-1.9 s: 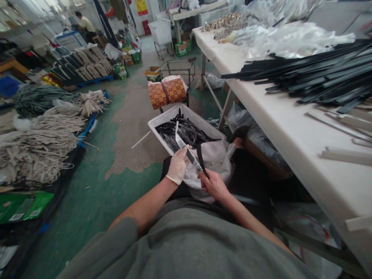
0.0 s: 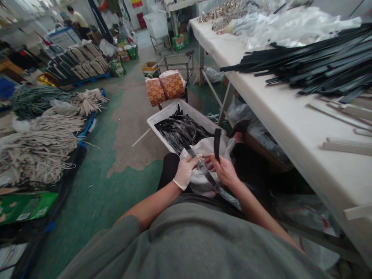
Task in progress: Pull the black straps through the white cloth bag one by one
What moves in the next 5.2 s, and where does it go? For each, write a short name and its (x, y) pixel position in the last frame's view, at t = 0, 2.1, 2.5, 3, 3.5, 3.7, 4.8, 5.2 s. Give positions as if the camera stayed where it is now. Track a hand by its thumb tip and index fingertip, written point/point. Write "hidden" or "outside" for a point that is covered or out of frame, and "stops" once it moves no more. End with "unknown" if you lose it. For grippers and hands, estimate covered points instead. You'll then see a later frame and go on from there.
black strap: (217, 149) (270, 177) (272, 175) (270, 175) (271, 176) (270, 174) (220, 160) (232, 152)
clear plastic sleeve: hidden hidden hidden hidden hidden (204, 163) (202, 161) (215, 163)
left hand: (201, 158)/(202, 158) (199, 147)/(196, 143) (204, 171)/(201, 168) (216, 165)/(214, 158) unknown
right hand: (208, 157)/(204, 160) (260, 177)/(252, 178) (261, 177)/(252, 177) (260, 177)/(251, 176) (260, 177)/(251, 176) (260, 176)/(252, 176) (211, 175)/(211, 177) (218, 159)/(219, 162)

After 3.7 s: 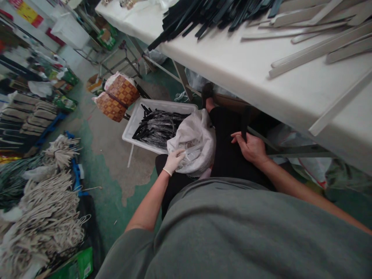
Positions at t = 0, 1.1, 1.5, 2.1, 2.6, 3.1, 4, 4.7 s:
black strap: (244, 128) (192, 144) (200, 130) (197, 127) (203, 153) (198, 155) (194, 154) (174, 142)
clear plastic sleeve: (189, 150) (182, 152) (191, 149) (190, 148) (180, 143) (181, 146) (166, 143) (131, 124)
left hand: (186, 155)/(186, 153) (178, 141)/(178, 137) (195, 154)/(197, 157) (200, 153)/(201, 154) (174, 137)/(180, 139) (181, 138)/(186, 141) (175, 146)/(181, 146) (128, 123)/(135, 120)
right hand: (237, 135)/(231, 138) (190, 165)/(194, 164) (191, 145)/(194, 145) (194, 140)/(193, 142) (208, 160)/(213, 170) (202, 159)/(206, 168) (201, 157)/(205, 161) (189, 152)/(192, 155)

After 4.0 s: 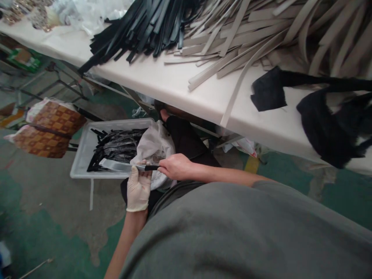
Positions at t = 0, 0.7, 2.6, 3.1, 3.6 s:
black strap: (152, 167) (125, 163) (156, 171) (163, 178) (142, 177)
clear plastic sleeve: (119, 166) (59, 159) (148, 173) (148, 184) (127, 170)
left hand: (131, 166)/(137, 163) (52, 160)/(66, 153) (96, 181)/(100, 172) (116, 168)/(118, 163) (121, 165)/(124, 160)
right hand: (159, 168)/(165, 170) (144, 167)/(149, 170) (177, 171)/(185, 174) (168, 164)/(170, 165) (137, 182)/(145, 187)

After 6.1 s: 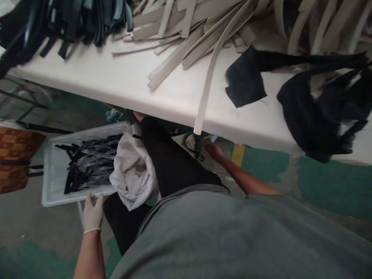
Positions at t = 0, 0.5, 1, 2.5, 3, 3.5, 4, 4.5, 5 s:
black strap: hidden hidden hidden (148, 154) (154, 150) (148, 150) (128, 182) (88, 206) (92, 200)
clear plastic sleeve: hidden hidden hidden hidden hidden (132, 172) (130, 214) (115, 210) (115, 201)
left hand: (103, 193)/(93, 192) (114, 211)/(107, 212) (114, 208)/(107, 208) (156, 172)/(158, 172) (144, 159)/(143, 160) (134, 170)/(138, 175) (125, 216)/(137, 218) (112, 213)/(117, 197) (118, 201)/(120, 189)

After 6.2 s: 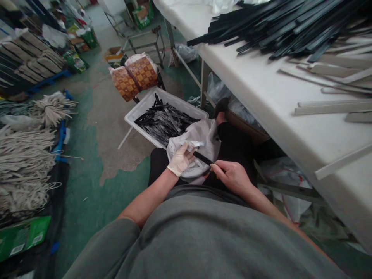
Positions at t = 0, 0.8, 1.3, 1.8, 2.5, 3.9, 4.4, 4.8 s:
black strap: (205, 160) (207, 158) (194, 164) (180, 172) (176, 166) stops
clear plastic sleeve: (195, 146) (192, 148) hidden hidden (155, 158) (147, 166) (146, 163) (140, 162)
left hand: (187, 141)/(189, 145) (197, 151)/(199, 153) unknown

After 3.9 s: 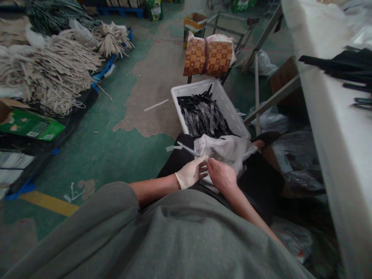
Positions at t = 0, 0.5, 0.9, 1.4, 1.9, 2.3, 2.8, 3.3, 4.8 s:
black strap: (206, 162) (206, 167) (207, 165) (210, 165) (209, 164) (214, 170) (217, 172) (227, 177) (214, 160)
clear plastic sleeve: (183, 146) (182, 144) (179, 139) (188, 141) (192, 142) (192, 146) (199, 147) (205, 156) (209, 138)
left hand: (204, 156)/(208, 160) (195, 150)/(198, 151) (196, 149)/(199, 151) (206, 154)/(209, 157) (209, 154)/(212, 158) (207, 154)/(208, 155) (216, 159)/(217, 161) (201, 145)/(204, 146) (203, 114)/(210, 113)
right hand: (207, 163)/(206, 167) (210, 172)/(209, 180) (212, 170)/(212, 180) (211, 169)/(211, 178) (214, 170)/(214, 180) (217, 173)/(218, 183) (219, 175)/(220, 186) (237, 205)/(228, 188) (217, 169)/(210, 173)

